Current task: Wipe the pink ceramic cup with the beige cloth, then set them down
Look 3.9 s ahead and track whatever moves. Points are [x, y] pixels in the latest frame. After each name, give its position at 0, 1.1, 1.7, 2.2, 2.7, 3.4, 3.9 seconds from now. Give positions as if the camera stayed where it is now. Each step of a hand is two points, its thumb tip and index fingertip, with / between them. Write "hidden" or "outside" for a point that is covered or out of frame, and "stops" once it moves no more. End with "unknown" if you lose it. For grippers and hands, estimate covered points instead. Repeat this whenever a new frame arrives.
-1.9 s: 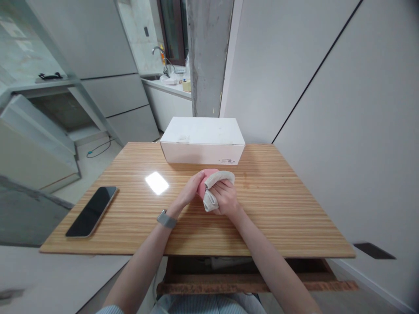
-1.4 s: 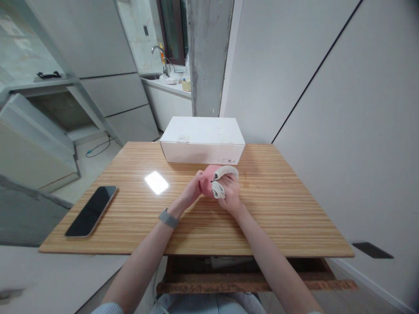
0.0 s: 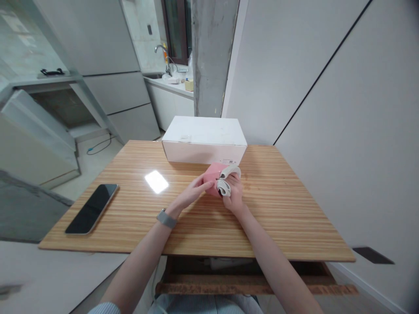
pink ceramic cup: [213, 177] [205, 187] [207, 182] [205, 176] [211, 186] [212, 176] [215, 182]
beige cloth: [227, 178] [217, 185] [219, 187] [222, 174] [224, 166] [225, 168] [227, 165]
left hand: [214, 182]/[218, 176] [206, 171]/[214, 173] [206, 173]/[216, 176] [203, 170]/[205, 168] [199, 169]/[215, 175] [200, 168]/[211, 165] [206, 173]/[213, 172]
right hand: [221, 189]/[215, 187] [211, 198]/[206, 190] [213, 199]/[208, 192] [227, 172]/[222, 173] [227, 167]/[221, 165] [228, 171]/[222, 166] [232, 168]/[226, 164]

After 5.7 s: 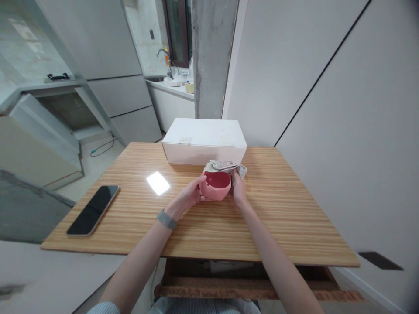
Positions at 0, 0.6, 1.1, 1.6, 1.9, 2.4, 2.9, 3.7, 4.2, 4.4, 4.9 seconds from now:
pink ceramic cup: [216, 186] [215, 182] [209, 175] [212, 176] [219, 179] [212, 176] [214, 179] [209, 172] [212, 176] [214, 179] [202, 173]
beige cloth: [228, 167] [229, 165] [225, 170] [230, 169] [236, 168] [227, 169] [228, 168] [229, 175] [225, 187] [224, 190] [230, 177]
left hand: [206, 176]/[213, 177] [206, 176]/[213, 172] [201, 170]/[208, 166] [205, 175]/[209, 172] [208, 176]/[214, 177] [209, 177]/[211, 172] [208, 178]/[211, 176] [207, 182]/[205, 166] [217, 191]/[203, 161] [219, 191]/[205, 165] [204, 176]/[195, 165]
right hand: [234, 168]/[228, 165] [231, 170]/[227, 165] [226, 173]/[222, 168] [230, 173]/[225, 168] [239, 171]/[233, 168] [230, 175]/[226, 168] [231, 174]/[225, 169] [232, 172]/[223, 167] [228, 173]/[218, 168] [227, 173]/[216, 169] [244, 179]/[235, 168]

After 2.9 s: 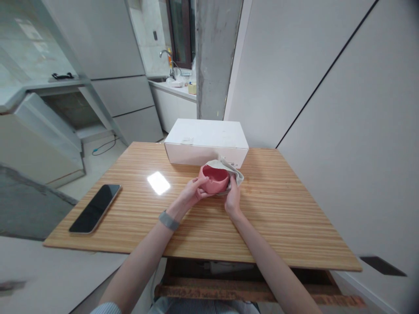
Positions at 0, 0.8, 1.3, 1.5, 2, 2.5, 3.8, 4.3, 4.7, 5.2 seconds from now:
pink ceramic cup: [215, 180] [211, 173] [213, 177] [215, 180] [204, 174] [210, 178] hidden [272, 182] stops
beige cloth: [229, 169] [230, 176] [226, 188] [225, 191] [231, 178] [321, 201] [294, 222] [291, 226] stops
left hand: [209, 179]/[212, 177] [208, 183]/[206, 167] [218, 192]/[205, 161] [220, 192]/[207, 166] [205, 177]/[196, 165] [207, 176]/[209, 167] unknown
right hand: [232, 175]/[226, 170] [233, 173]/[225, 168] [230, 174]/[219, 169] [228, 174]/[217, 170] [245, 180]/[236, 169] [309, 212]/[312, 195] [277, 240]/[276, 215] [225, 228]/[222, 225] [219, 227]/[220, 233] [219, 227]/[220, 233]

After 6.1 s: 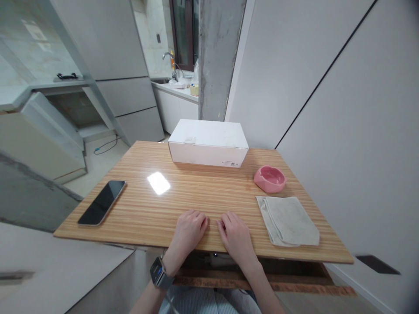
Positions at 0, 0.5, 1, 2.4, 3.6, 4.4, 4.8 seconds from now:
pink ceramic cup: [270, 180] [270, 180] [270, 180] [275, 179] [173, 168] stops
beige cloth: [288, 221] [288, 221] [288, 221] [288, 221] [288, 221] [244, 208] [179, 213]
left hand: [206, 218]/[204, 225] [206, 218]/[204, 225] [206, 217]/[204, 225] [295, 189]/[273, 165] [183, 171]/[165, 153] [228, 208]/[222, 191] [171, 220]/[174, 202]
right hand: [220, 221]/[221, 227] [220, 221]/[221, 227] [220, 221]/[221, 227] [230, 230]/[226, 232] [239, 221]/[240, 222] [263, 213]/[256, 205] [260, 219]/[255, 211]

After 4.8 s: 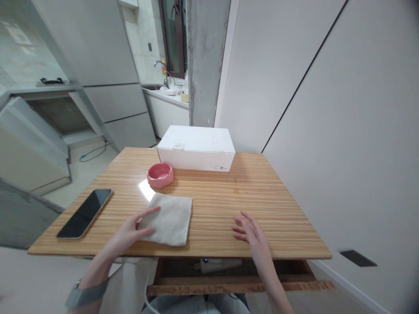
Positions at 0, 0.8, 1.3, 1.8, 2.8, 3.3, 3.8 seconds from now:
beige cloth: [166, 219] [144, 220] stops
left hand: [158, 227]/[161, 209] [193, 225]/[192, 230] stops
right hand: [245, 221]/[241, 214] [219, 225]/[219, 227] [219, 225]/[220, 232] stops

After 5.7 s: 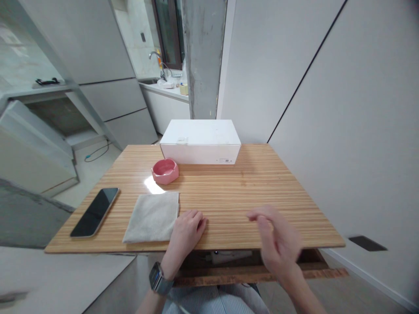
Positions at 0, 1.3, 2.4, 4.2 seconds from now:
pink ceramic cup: [165, 171] [165, 171] [165, 171] [208, 172]
left hand: [203, 219]/[200, 225] [203, 218]/[200, 225] [203, 218]/[200, 225] [217, 175]/[207, 159]
right hand: [249, 220]/[247, 211] [224, 220]/[227, 227] stops

